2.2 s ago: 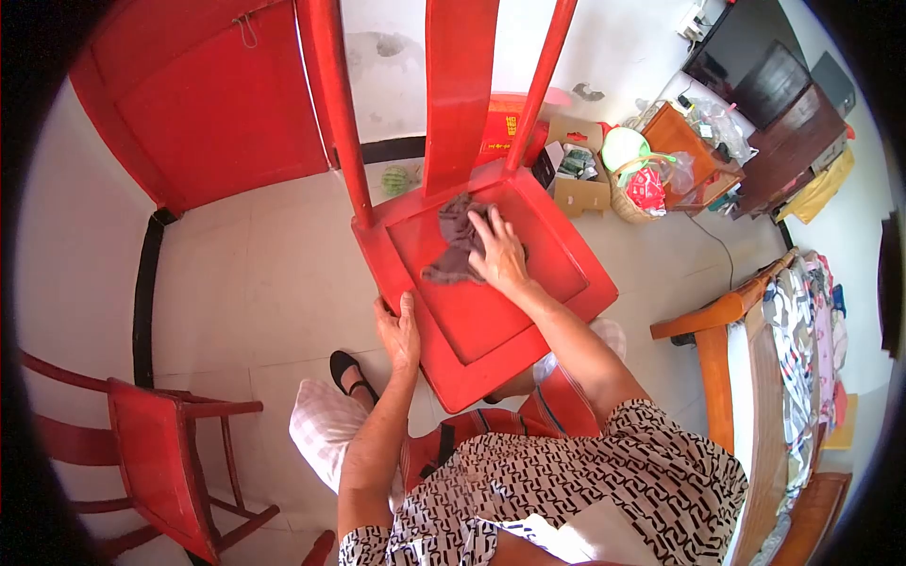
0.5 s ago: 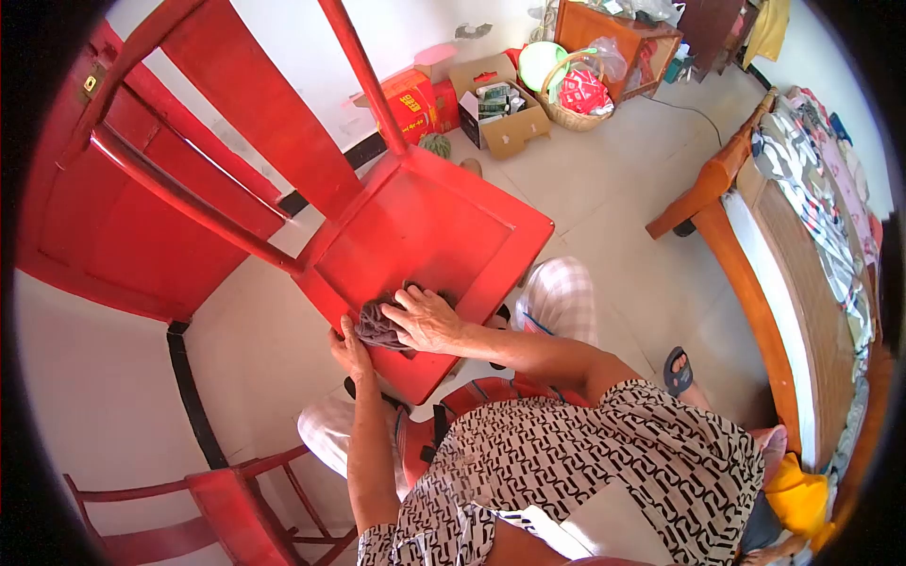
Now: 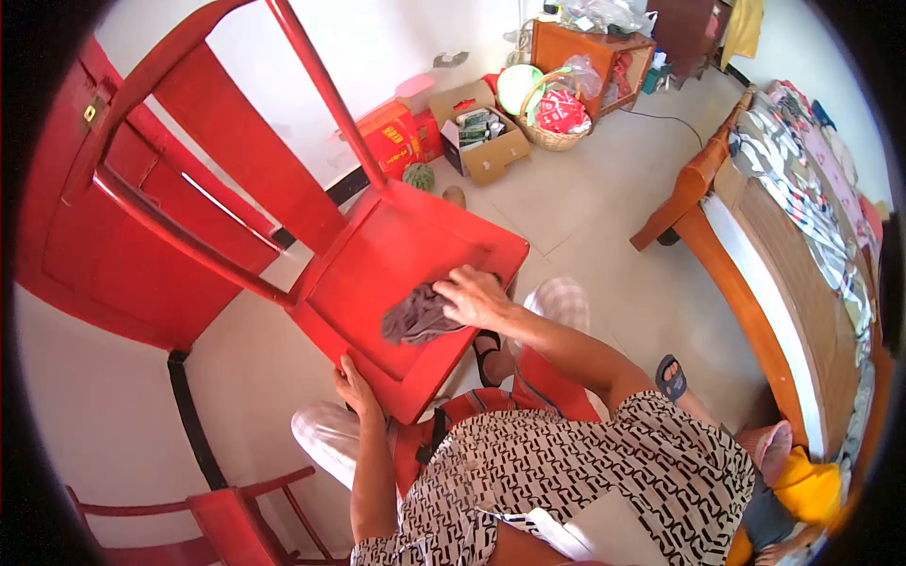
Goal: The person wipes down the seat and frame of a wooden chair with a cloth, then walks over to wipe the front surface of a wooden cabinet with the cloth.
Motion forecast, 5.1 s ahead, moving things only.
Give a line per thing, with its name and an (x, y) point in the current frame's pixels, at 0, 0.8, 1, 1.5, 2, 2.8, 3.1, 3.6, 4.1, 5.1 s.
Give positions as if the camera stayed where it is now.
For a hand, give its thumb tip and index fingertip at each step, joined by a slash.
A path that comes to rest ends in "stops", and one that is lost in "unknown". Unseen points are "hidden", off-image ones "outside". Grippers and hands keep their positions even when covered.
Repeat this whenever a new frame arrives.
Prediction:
dark brown cloth: (422, 314) (418, 284) (409, 271) (393, 267) (384, 265) (383, 257) (388, 256) (425, 241) (359, 325) (381, 275)
red wooden chair: (396, 280) (386, 280) (377, 264) (370, 253) (365, 248) stops
left hand: (342, 356)/(345, 360) (333, 348)/(336, 354) (320, 336)/(325, 338) (306, 319)/(304, 330) (297, 311)/(291, 320) (396, 333)/(381, 308) (370, 326)/(353, 306) (295, 318)/(298, 310) (273, 336)/(279, 326) (276, 334)/(281, 325)
right hand: (447, 309)/(440, 288) (444, 271)/(437, 254) (429, 264)/(427, 246) (408, 262)/(410, 244) (399, 262)/(402, 244) (404, 249)/(404, 231) (408, 248)/(408, 232) (454, 238)/(447, 221) (376, 348)/(360, 325) (399, 268)/(397, 252)

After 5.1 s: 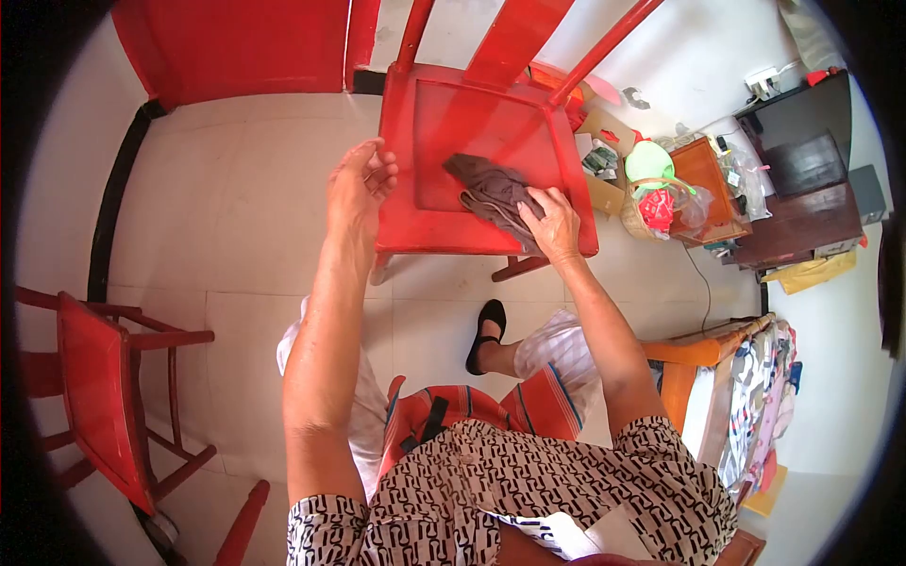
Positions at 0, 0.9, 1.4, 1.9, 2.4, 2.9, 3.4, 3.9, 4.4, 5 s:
dark brown cloth: (495, 195) (497, 193) (496, 188) (447, 207) (552, 207) (549, 212) (550, 213) (543, 218) (475, 297) (490, 260)
left hand: (369, 144)/(378, 142) (375, 148)/(386, 147) (378, 159)/(376, 154) (383, 154)/(378, 148) (396, 173)/(383, 156) (414, 185)/(407, 163) (432, 192)/(427, 173) (422, 177)/(412, 161) (454, 180)/(440, 161) (492, 220)/(479, 211)
right hand: (520, 205)/(528, 191) (521, 203)/(531, 189) (517, 195)/(529, 183) (466, 234)/(470, 210) (564, 219)/(576, 209) (554, 219)/(569, 209) (551, 217)/(572, 210) (528, 245)/(547, 230) (487, 268)/(466, 259) (498, 276)/(502, 221)

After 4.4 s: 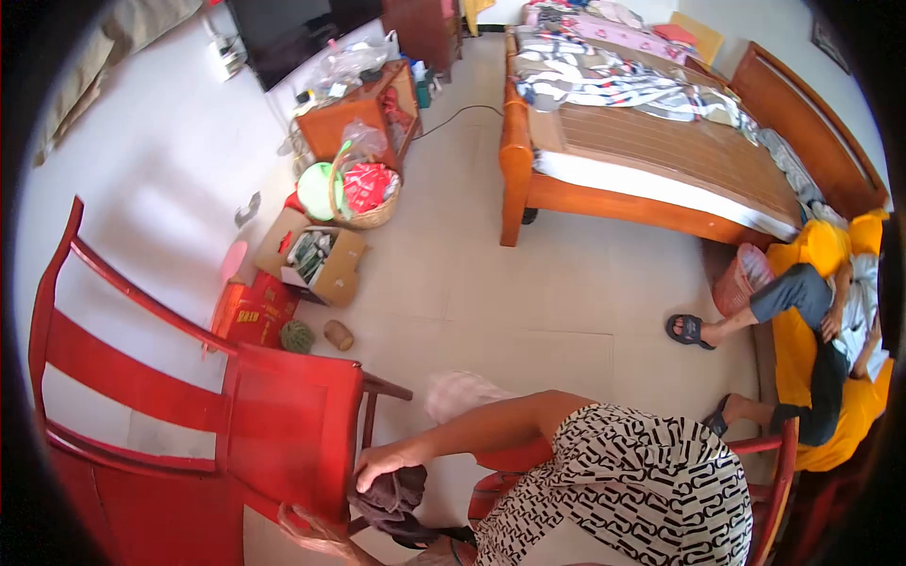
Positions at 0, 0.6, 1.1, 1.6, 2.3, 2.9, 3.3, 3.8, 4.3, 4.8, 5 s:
dark brown cloth: (389, 495) (350, 506) (331, 521) (319, 477) (255, 417) (238, 411) (245, 512) (320, 493) (317, 449) (309, 506) (309, 507)
left hand: (296, 507)/(285, 504) (319, 505)/(317, 495) (296, 527)/(303, 513) (336, 514)/(309, 508) (377, 512)/(347, 504) (373, 523)/(357, 515) (366, 518)/(351, 509) (383, 519)/(363, 512) (386, 512)/(364, 503) (383, 516)/(362, 511) (384, 518)/(364, 511)
right hand: (363, 490)/(359, 493) (358, 513)/(321, 491) (345, 510)/(341, 498) (310, 474)/(289, 446) (269, 419)/(245, 409) (237, 418)/(222, 399) (253, 513)/(235, 507) (330, 483)/(307, 491) (331, 445)/(302, 441) (318, 501)/(293, 498) (318, 500)/(293, 498)

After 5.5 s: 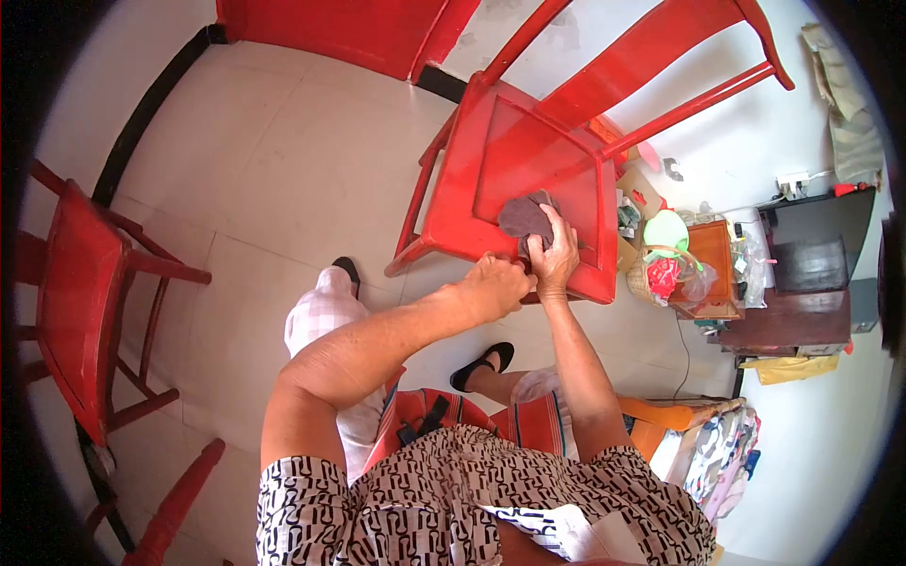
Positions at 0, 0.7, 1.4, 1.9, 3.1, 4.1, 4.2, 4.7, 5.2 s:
dark brown cloth: (527, 219) (449, 202) (440, 105) (448, 124) (590, 245) (591, 246) (592, 246) (592, 245) (586, 225)
left hand: (512, 308)/(519, 284) (501, 309)/(504, 284) (506, 311)/(497, 292) (508, 305)/(502, 288) (520, 308)/(528, 284) (515, 271)/(526, 241) (514, 272)/(528, 243) stops
right hand: (539, 235)/(546, 206) (467, 211)/(455, 176) (448, 104)/(453, 82) (460, 130)/(463, 100) (595, 261)/(611, 238) (597, 262)/(613, 240) (597, 262)/(613, 241) (597, 262)/(615, 241) (587, 238)/(607, 214)

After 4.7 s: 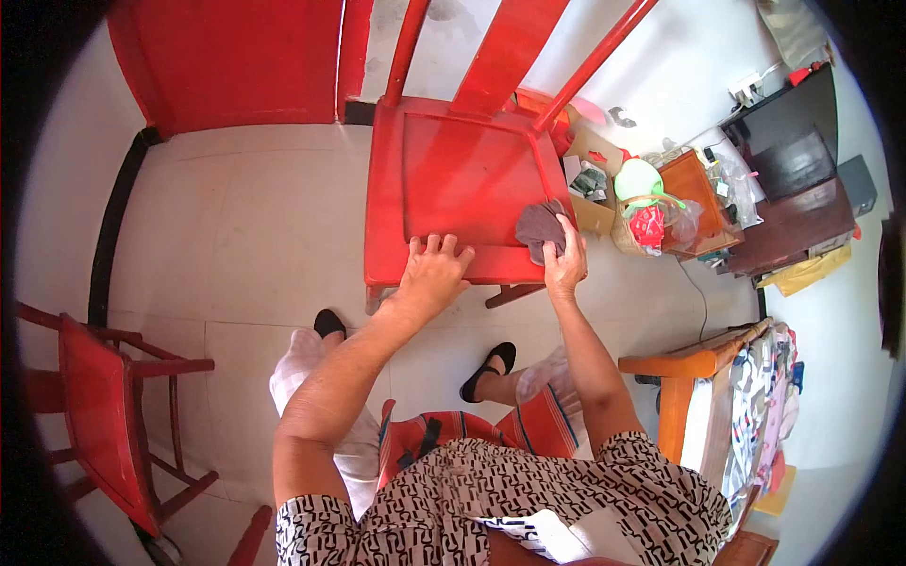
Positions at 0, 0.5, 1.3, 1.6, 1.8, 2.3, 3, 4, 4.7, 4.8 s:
dark brown cloth: (539, 228) (530, 208) (509, 157) (504, 146) stops
right hand: (550, 243)/(561, 216) (535, 221)/(547, 190) (513, 165)/(520, 139) (508, 148)/(518, 125) stops

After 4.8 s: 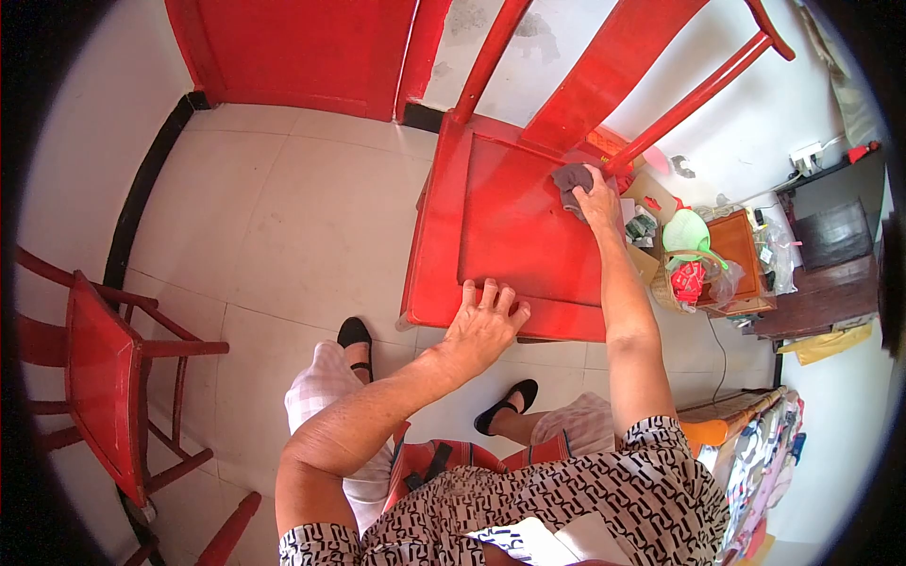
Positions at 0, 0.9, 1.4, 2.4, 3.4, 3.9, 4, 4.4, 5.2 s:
dark brown cloth: (572, 184) (570, 184) (569, 184) (554, 179) stops
right hand: (576, 189)/(587, 166) (574, 188)/(587, 166) (573, 188)/(586, 166) (558, 182)/(573, 160) stops

